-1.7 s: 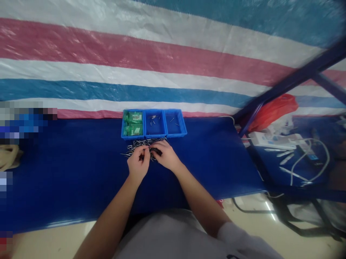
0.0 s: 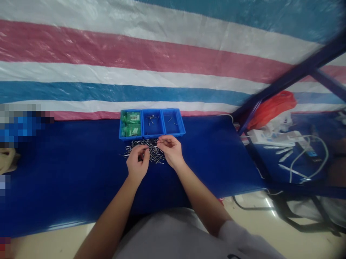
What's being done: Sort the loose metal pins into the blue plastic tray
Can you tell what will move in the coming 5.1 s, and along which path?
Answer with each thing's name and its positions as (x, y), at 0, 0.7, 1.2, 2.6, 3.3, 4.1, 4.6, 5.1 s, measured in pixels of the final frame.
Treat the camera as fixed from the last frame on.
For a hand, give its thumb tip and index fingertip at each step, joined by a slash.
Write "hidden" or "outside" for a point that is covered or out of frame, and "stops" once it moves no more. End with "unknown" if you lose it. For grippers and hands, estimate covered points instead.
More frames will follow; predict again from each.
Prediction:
right hand: (157, 146)/(162, 139) (153, 148)/(156, 143) (151, 149)/(153, 146) (150, 149)/(149, 147) stops

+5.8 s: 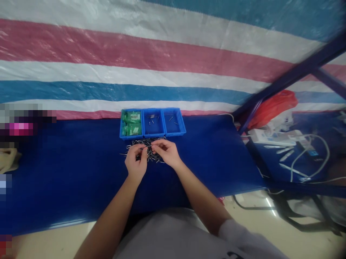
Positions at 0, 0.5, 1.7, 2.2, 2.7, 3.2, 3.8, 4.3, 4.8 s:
right hand: (152, 147)/(151, 145) (150, 149)/(149, 145) (152, 148)/(152, 145) (153, 146)/(153, 150) (153, 145)/(153, 152) (151, 148)/(151, 150) (153, 144)/(153, 156) (155, 143)/(154, 155) (154, 143)/(155, 151)

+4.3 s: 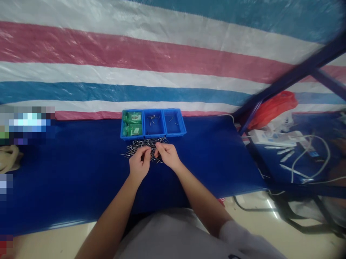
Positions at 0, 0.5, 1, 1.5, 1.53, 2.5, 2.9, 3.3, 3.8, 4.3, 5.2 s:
right hand: (156, 143)/(155, 156) (155, 144)/(156, 152) (154, 146)/(154, 150) (154, 147)/(153, 147) (154, 147)/(153, 147) (157, 145)/(158, 131) (153, 151)/(149, 149) (156, 150)/(149, 149) (157, 150)/(149, 149) (158, 147)/(153, 145) (160, 141)/(166, 139)

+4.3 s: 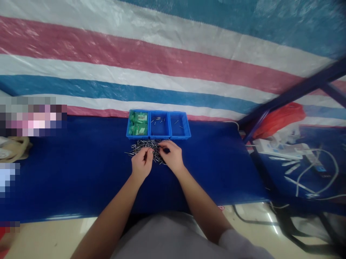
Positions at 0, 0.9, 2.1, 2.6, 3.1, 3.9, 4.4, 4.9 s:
right hand: (162, 147)/(157, 145) (165, 142)/(170, 140) (166, 141)/(171, 140) (163, 142)/(167, 141) (162, 143)/(165, 141) (157, 150)/(160, 147) (156, 149)/(157, 146) (154, 151)/(154, 147)

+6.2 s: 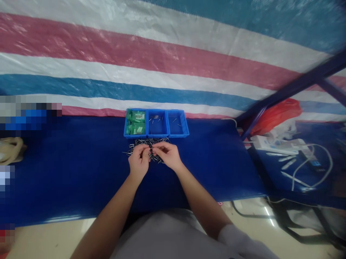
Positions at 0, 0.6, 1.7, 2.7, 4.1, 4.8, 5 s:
left hand: (148, 149)/(147, 147) (151, 150)/(147, 145) (149, 150)/(148, 146) (150, 149)/(149, 151) (149, 149)/(149, 155) (152, 151)/(153, 147) (153, 151)/(154, 147)

